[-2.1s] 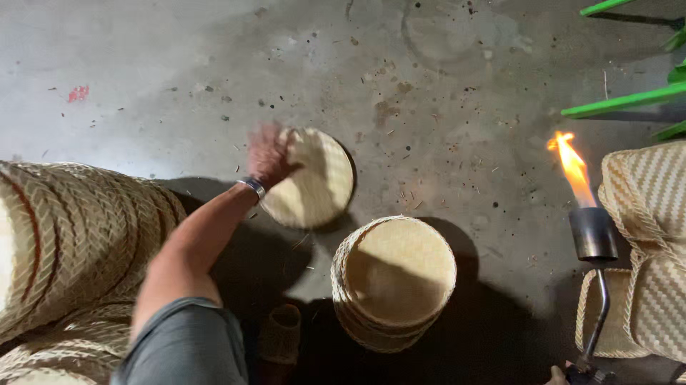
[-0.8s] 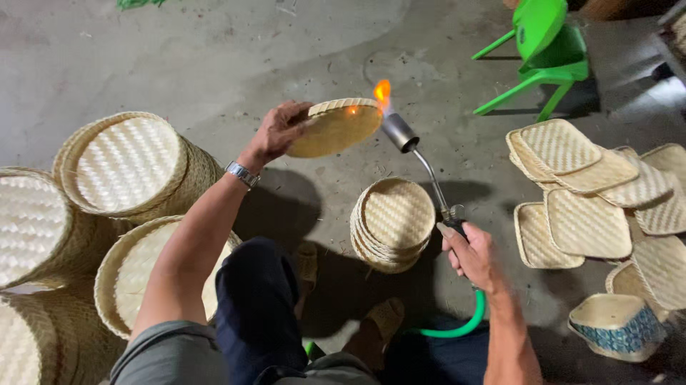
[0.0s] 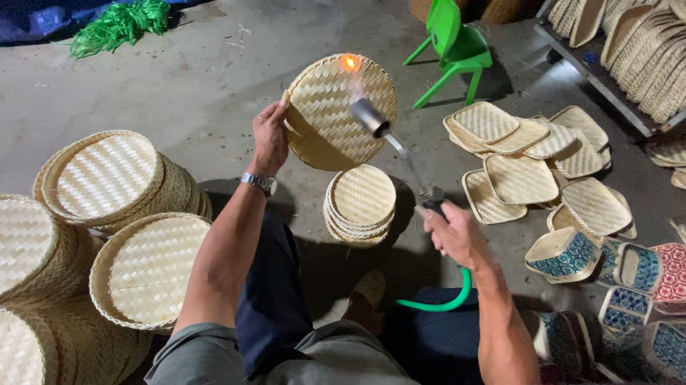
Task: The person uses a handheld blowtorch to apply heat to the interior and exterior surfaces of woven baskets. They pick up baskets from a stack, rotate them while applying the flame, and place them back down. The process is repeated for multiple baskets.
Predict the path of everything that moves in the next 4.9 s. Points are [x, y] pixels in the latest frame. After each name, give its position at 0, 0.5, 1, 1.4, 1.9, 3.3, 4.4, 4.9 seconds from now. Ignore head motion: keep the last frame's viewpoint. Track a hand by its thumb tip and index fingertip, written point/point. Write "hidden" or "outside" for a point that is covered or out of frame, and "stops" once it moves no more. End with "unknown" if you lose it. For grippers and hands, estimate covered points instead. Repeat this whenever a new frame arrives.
gas blowtorch with green hose: [414, 171] [424, 169] [413, 183] [389, 206] [373, 207] [393, 164] [406, 184] [421, 177]
round woven bamboo basket: [339, 112] [336, 115] [322, 98] [312, 94] [321, 100] [339, 128] [302, 99] [316, 93]
left hand: [284, 102]/[291, 100] [280, 114]/[288, 114] [263, 117]/[271, 113] [257, 118]/[268, 111] [268, 117]/[274, 115] [297, 124]/[306, 122] [312, 139]/[318, 133] [326, 164]/[332, 154]
right hand: [428, 211]/[432, 227] [429, 208]/[435, 221] [421, 222]/[428, 237] [403, 240]/[404, 247] [390, 241]/[397, 252] [401, 198]/[409, 215] [414, 225]/[415, 237] [427, 216]/[429, 230]

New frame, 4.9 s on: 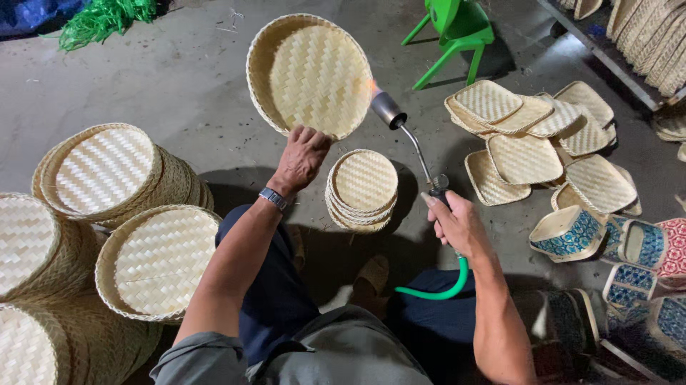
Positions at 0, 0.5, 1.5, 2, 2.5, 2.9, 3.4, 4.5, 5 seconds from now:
gas blowtorch with green hose: [422, 160] [436, 130] [439, 114] [442, 122] [445, 130] [389, 159] [378, 173] [377, 163] [399, 145]
round woven bamboo basket: [311, 78] [334, 88] [353, 103] [376, 174] [371, 186] [345, 105] [301, 66] [289, 60] [305, 67]
left hand: [324, 152]/[330, 141] [335, 167]/[343, 154] [359, 184]/[370, 170] [342, 148]/[333, 118] [327, 154]/[333, 154] [301, 123]/[307, 121] [267, 107]/[268, 98] [259, 108]/[258, 97] [264, 108]/[267, 100]
right hand: [429, 200]/[432, 214] [441, 167]/[447, 187] [409, 155]/[421, 167] [420, 170]/[434, 170] [430, 170]/[439, 178] [398, 202]/[401, 212] [384, 205]/[391, 207] [388, 192]/[396, 200] [405, 178]/[413, 190]

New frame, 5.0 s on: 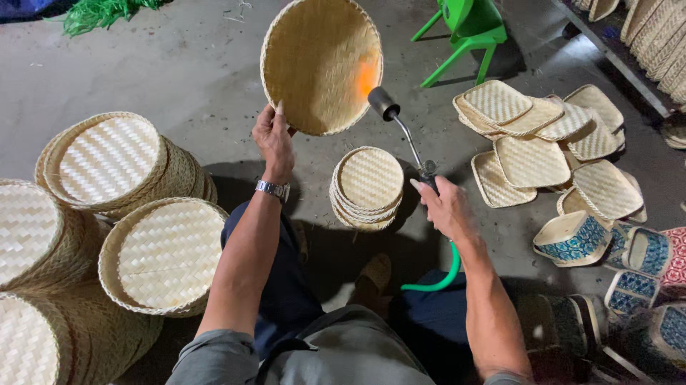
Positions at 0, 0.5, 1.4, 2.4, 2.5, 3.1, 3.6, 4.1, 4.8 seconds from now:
gas blowtorch with green hose: [414, 150] [425, 137] [395, 173] [430, 171] [431, 157] [390, 173] [409, 150] [435, 178] [449, 149]
round woven bamboo basket: [322, 66] [333, 77] [341, 87] [337, 112] [341, 118] [351, 107] [343, 121] [343, 96] [306, 82]
left hand: [278, 106]/[281, 98] [288, 108]/[293, 102] [289, 106]/[293, 100] [287, 105]/[284, 96] [291, 108]/[289, 100] [295, 108]/[300, 106] [303, 115]/[303, 108] [287, 106]/[289, 101] [256, 113]/[254, 108]
right hand: [418, 183]/[426, 196] [426, 178]/[429, 189] [411, 213]/[413, 222] [433, 206]/[437, 223] [433, 194]/[436, 211] [409, 207]/[415, 221] [418, 187]/[426, 200] [445, 207]/[453, 227] [453, 204]/[451, 219]

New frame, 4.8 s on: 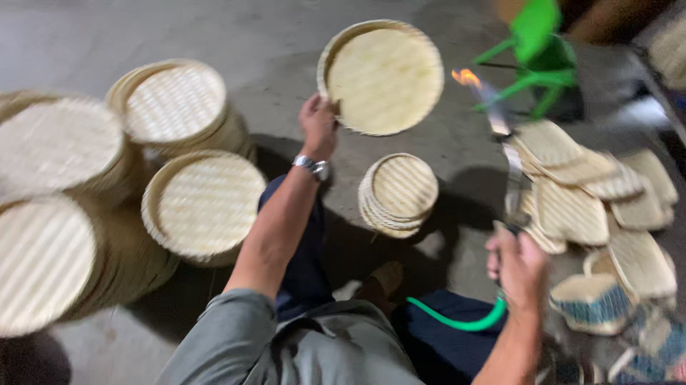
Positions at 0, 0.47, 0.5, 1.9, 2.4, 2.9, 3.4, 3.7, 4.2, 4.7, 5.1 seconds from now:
gas blowtorch with green hose: [512, 176] [493, 179] [492, 177] [494, 179] [510, 177] [505, 164] [491, 155] [477, 156] [485, 164] [430, 172] [421, 164]
round woven bamboo basket: [381, 78] [243, 81] [228, 85] [63, 138] stops
round woven bamboo basket: [403, 186] [403, 186] [403, 186] [403, 186] [403, 186] [404, 182] [404, 186] [402, 183] [395, 152] [382, 62] [366, 54]
left hand: [327, 96]/[327, 90] [178, 125]/[178, 120] [165, 132]/[165, 127] [308, 132]/[295, 106] [392, 176]/[382, 173] [380, 183]/[372, 168] [376, 181]/[373, 170] [377, 178]/[371, 169] [372, 154]/[370, 150] [340, 90]/[338, 82] [326, 87]/[322, 71]
right hand: [500, 232]/[494, 246] [483, 216]/[481, 233] [482, 215]/[480, 233] [481, 215]/[481, 229] [486, 208]/[487, 211] [482, 193]/[481, 202] [469, 187]/[469, 197] [460, 192]/[460, 197] [467, 195]/[463, 211] [440, 215]/[437, 228] [419, 205]/[420, 218]

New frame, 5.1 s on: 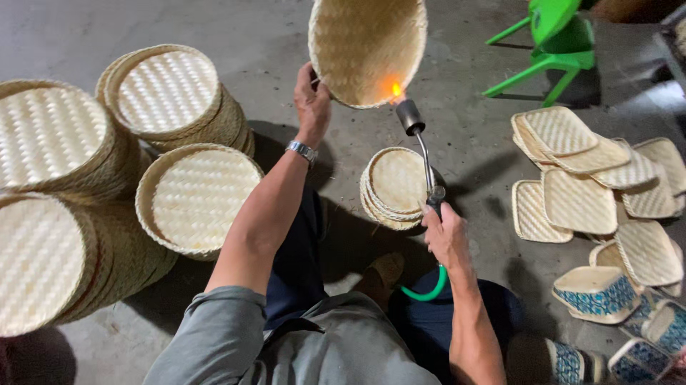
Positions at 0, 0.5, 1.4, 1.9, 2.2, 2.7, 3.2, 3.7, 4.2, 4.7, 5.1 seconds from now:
gas blowtorch with green hose: [427, 166] [449, 158] [474, 145] [471, 150] [469, 150] [464, 143] [455, 136] [455, 149] [485, 148] [547, 148] [520, 147]
round woven bamboo basket: [368, 43] [375, 54] [382, 63] [385, 75] [383, 87] [382, 105] [383, 110] [383, 112] [405, 112] [454, 124] [422, 184]
left hand: [325, 80]/[320, 62] [330, 85]/[326, 67] [332, 85]/[329, 71] [333, 88]/[331, 73] [330, 95]/[336, 77] [341, 97]/[340, 90] [339, 100]/[346, 86] [340, 99]/[345, 88] [357, 112]/[360, 103] [389, 138]/[389, 132] [390, 122]/[396, 113]
right hand: [423, 209]/[424, 222] [445, 195]/[446, 206] [468, 183]/[468, 199] [468, 182]/[467, 198] [467, 181]/[465, 197] [460, 177]/[458, 195] [458, 178]/[454, 195] [447, 181]/[441, 196] [455, 186]/[455, 197] [487, 176]/[495, 184] [481, 196]/[495, 197]

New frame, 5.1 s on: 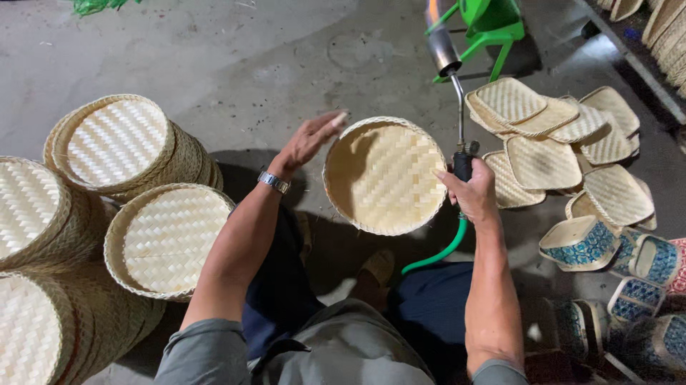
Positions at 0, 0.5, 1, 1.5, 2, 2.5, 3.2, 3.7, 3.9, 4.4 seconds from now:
gas blowtorch with green hose: [461, 120] [418, 160] [385, 176] [399, 161] [404, 155] [414, 152] [431, 134] [432, 144] [435, 133] [386, 123]
round woven bamboo basket: [385, 175] [370, 143] [323, 72] [315, 68] [316, 71] [319, 75] [327, 88] [330, 91] [332, 94] [344, 107]
left hand: [337, 125]/[343, 115] [322, 122]/[325, 123] [272, 94]/[277, 89] [265, 93]/[268, 87] [265, 93]/[269, 88] [266, 93]/[272, 90] [273, 93]/[280, 93] [275, 94]/[281, 92] [278, 95]/[283, 93] [289, 101]/[294, 96]
right hand: [438, 173]/[452, 171] [425, 188]/[427, 202] [396, 214]/[400, 222] [402, 201]/[407, 211] [411, 192]/[421, 207] [424, 183]/[430, 197] [435, 171]/[442, 188] [438, 172]/[444, 193] [440, 168]/[445, 187] [404, 159]/[409, 175]

